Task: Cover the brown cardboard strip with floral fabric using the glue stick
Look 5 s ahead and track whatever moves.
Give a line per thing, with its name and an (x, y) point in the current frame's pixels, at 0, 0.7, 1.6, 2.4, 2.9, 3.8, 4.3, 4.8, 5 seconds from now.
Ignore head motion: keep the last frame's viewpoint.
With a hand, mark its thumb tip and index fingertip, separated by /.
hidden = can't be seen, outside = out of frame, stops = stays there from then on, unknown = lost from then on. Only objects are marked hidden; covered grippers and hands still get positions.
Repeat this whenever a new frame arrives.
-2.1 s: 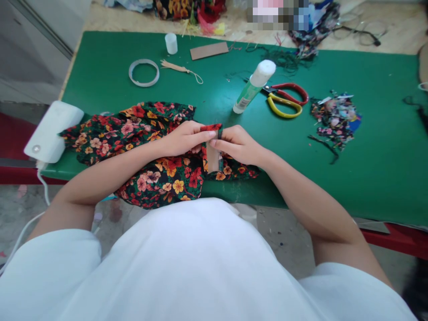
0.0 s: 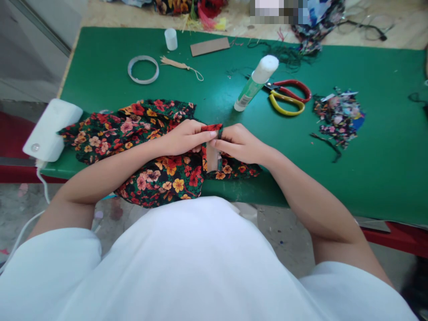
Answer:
left hand: (224, 133)/(203, 146) (226, 130)/(204, 144) (226, 124)/(199, 140) (226, 133)/(212, 141) (227, 136)/(216, 142) (224, 135)/(211, 136) (221, 137)/(210, 137) (220, 138)/(209, 139) (217, 139)/(209, 140)
right hand: (207, 141)/(225, 150) (204, 140)/(221, 151) (211, 128)/(221, 145) (213, 123)/(226, 137) (208, 126)/(224, 138) (211, 125)/(222, 135) (209, 129)/(223, 137) stops

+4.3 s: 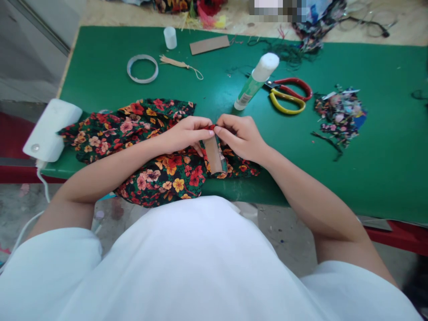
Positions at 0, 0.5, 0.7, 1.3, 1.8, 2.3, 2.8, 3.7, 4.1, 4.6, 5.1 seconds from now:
left hand: (222, 136)/(210, 136) (220, 137)/(209, 139) (217, 138)/(208, 139) (213, 139)/(202, 141) (212, 141)/(203, 143) (212, 142)/(205, 144) (212, 142)/(205, 145) (219, 145)/(208, 145) (217, 140)/(206, 142) (220, 139)/(209, 143) (213, 123)/(207, 123)
right hand: (209, 128)/(223, 136) (209, 130)/(222, 137) (209, 131)/(221, 138) (209, 134)/(220, 139) (210, 135)/(220, 140) (211, 136)/(221, 141) (211, 136)/(222, 141) (208, 131)/(222, 140) (216, 118)/(223, 127) (223, 114)/(221, 107) (231, 96)/(226, 84)

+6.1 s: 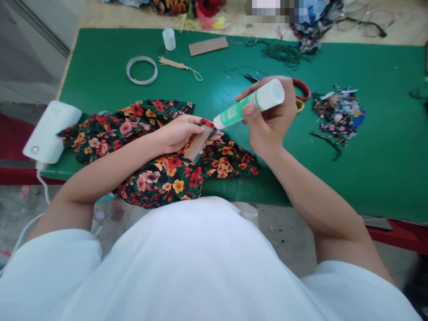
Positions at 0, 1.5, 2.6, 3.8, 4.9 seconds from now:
cardboard strip with floral fabric backing: (199, 142) (203, 133) (204, 136) (200, 141) (201, 141)
green and white glue stick: (247, 105) (205, 157) (198, 165) (235, 112) (233, 123)
right hand: (243, 109)/(248, 92) (196, 171)/(192, 157) (190, 177)/(186, 166) (228, 118)/(227, 108) (223, 135)/(223, 118)

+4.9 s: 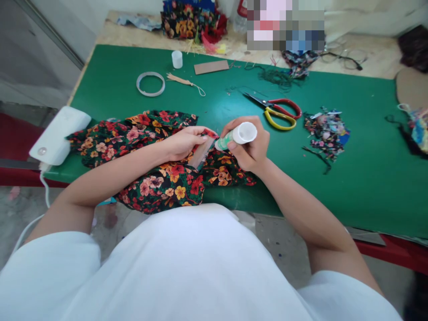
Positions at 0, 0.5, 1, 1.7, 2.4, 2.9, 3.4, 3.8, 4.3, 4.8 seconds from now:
cardboard strip with floral fabric backing: (203, 151) (202, 150) (201, 150) (200, 146) (201, 145) (201, 140) (201, 140) (201, 142) (202, 142) (206, 139)
green and white glue stick: (235, 137) (228, 144) (225, 147) (204, 159) (224, 144) (210, 157) (233, 130) (256, 93) (263, 102) (252, 100)
left hand: (209, 140)/(216, 136) (209, 140)/(215, 136) (208, 139)/(215, 136) (210, 144)/(216, 136) (204, 132)/(210, 128) (202, 127)/(207, 122) (203, 127)/(208, 123) (206, 127)/(207, 123) (210, 124)/(209, 121) (209, 116)/(208, 115)
right hand: (225, 147)/(225, 132) (221, 155)/(218, 139) (220, 159)/(214, 141) (205, 171)/(200, 159) (227, 155)/(220, 139) (202, 168)/(202, 156) (236, 122)/(232, 119) (273, 88)/(264, 99) (236, 115)/(249, 104) (234, 116)/(251, 97)

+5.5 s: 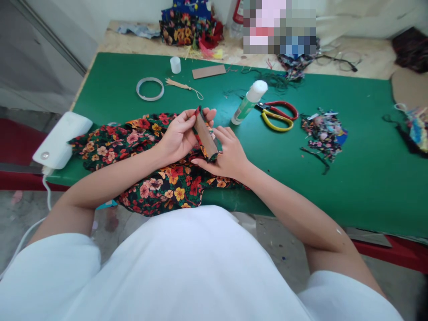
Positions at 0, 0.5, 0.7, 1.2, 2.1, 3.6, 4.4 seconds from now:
cardboard strip with floral fabric backing: (206, 136) (240, 137) (245, 135) (245, 133) (244, 134) (226, 130) (220, 138)
left hand: (197, 113)/(200, 107) (214, 131)/(204, 122) (218, 134)/(209, 125) (217, 145)/(220, 128) (211, 145)/(215, 130) (216, 132)/(201, 147) (221, 141)/(204, 155)
right hand: (189, 163)/(197, 145) (216, 133)/(214, 143) (224, 130)/(217, 141) (227, 127)/(227, 140) (222, 131)/(226, 140) (217, 139)/(221, 155) (209, 150)/(223, 166)

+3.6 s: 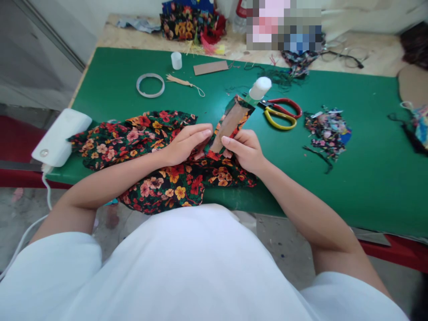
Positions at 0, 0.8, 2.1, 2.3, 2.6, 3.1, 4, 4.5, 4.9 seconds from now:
cardboard strip with floral fabric backing: (229, 128) (223, 136) (222, 131) (222, 130) (223, 130) (219, 134) (221, 125) stops
left hand: (219, 129)/(203, 145) (224, 139)/(206, 153) (209, 139)/(203, 142) (207, 141)/(203, 144) (206, 141)/(204, 142) (208, 143)/(204, 148) (209, 144)/(204, 147) (207, 141)/(202, 143) (211, 137)/(203, 141)
right hand: (220, 136)/(224, 153) (212, 148)/(226, 165) (214, 143)/(223, 155) (215, 143)/(224, 155) (215, 141)/(228, 153) (214, 144)/(230, 154) (212, 138)/(220, 144) (204, 147)/(214, 144) (211, 138)/(213, 139)

